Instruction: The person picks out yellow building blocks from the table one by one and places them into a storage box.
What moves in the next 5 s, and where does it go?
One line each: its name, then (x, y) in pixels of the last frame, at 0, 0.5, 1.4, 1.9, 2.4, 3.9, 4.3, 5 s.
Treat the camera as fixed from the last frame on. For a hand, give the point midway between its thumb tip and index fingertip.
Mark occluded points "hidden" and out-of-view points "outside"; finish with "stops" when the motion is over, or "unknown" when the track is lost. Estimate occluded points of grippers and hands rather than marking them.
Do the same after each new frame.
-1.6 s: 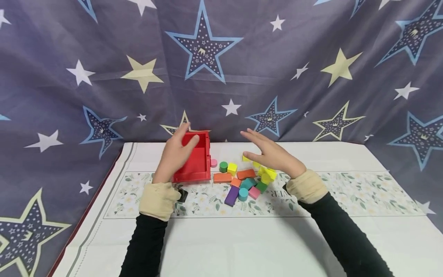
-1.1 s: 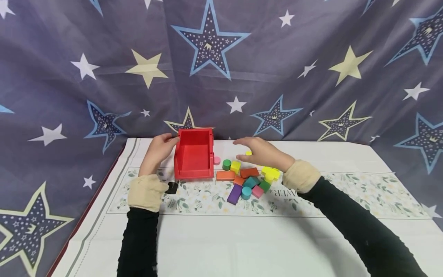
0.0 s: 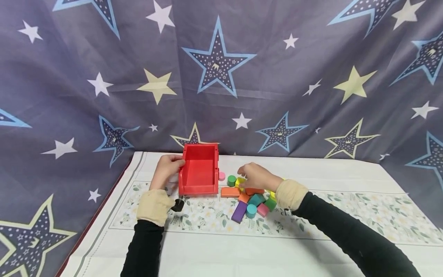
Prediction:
yellow cube block: (240, 183) (240, 182) (240, 182) (240, 182) (240, 181) (232, 155) (211, 156) (194, 167)
right hand: (233, 180) (233, 183) (233, 183) (233, 183) (233, 183) (225, 155) (206, 154) (193, 165)

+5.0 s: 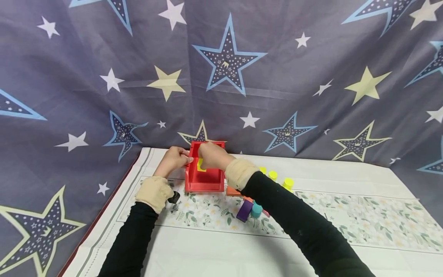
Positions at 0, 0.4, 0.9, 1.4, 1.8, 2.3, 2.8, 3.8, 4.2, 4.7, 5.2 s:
right hand: (200, 163) (198, 162) (197, 159) (192, 156) (189, 158) (192, 161) (191, 162) (204, 150) (215, 143) (237, 145) (256, 155)

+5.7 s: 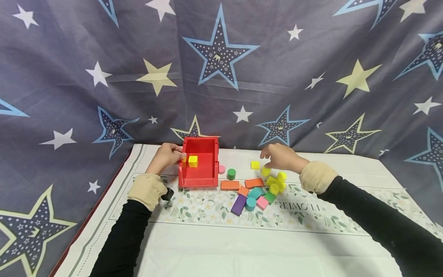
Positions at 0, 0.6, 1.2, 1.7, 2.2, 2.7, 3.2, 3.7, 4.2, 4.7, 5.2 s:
yellow cylinder block: (266, 171) (266, 171) (265, 171) (265, 171) (266, 170) (266, 158) (257, 141) (243, 133) (220, 134) (204, 143) (196, 152)
right hand: (257, 163) (259, 168) (258, 169) (258, 169) (258, 168) (259, 155) (252, 139) (238, 131) (216, 133) (198, 140) (194, 148)

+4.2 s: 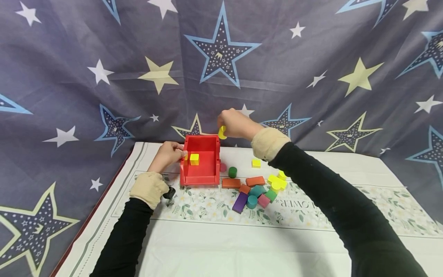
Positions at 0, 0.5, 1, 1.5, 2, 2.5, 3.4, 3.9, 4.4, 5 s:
yellow cylinder block: (222, 132) (206, 141) (198, 150) (194, 155) (194, 162) (194, 167) (194, 172) hidden hidden hidden
right hand: (217, 131) (200, 138) (195, 147) (192, 152) (190, 158) (187, 161) (187, 166) stops

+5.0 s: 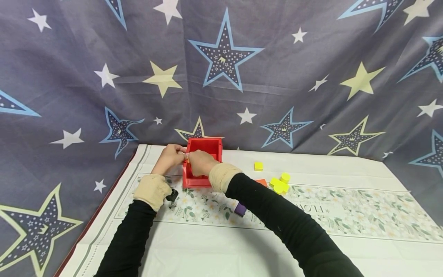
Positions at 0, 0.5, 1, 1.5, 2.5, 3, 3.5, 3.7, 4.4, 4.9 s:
right hand: (189, 169) (195, 159) (217, 145) (246, 148) (276, 171) (277, 178) stops

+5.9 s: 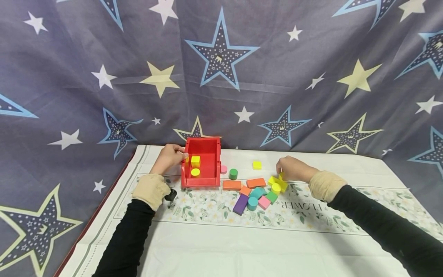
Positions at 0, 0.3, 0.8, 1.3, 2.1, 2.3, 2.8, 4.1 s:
yellow cylinder block: (282, 176) (282, 176) (282, 175) (280, 168) (258, 148) (248, 147) (227, 143) (204, 150)
right hand: (275, 176) (275, 176) (275, 174) (273, 166) (251, 149) (242, 147) (221, 143) (199, 145)

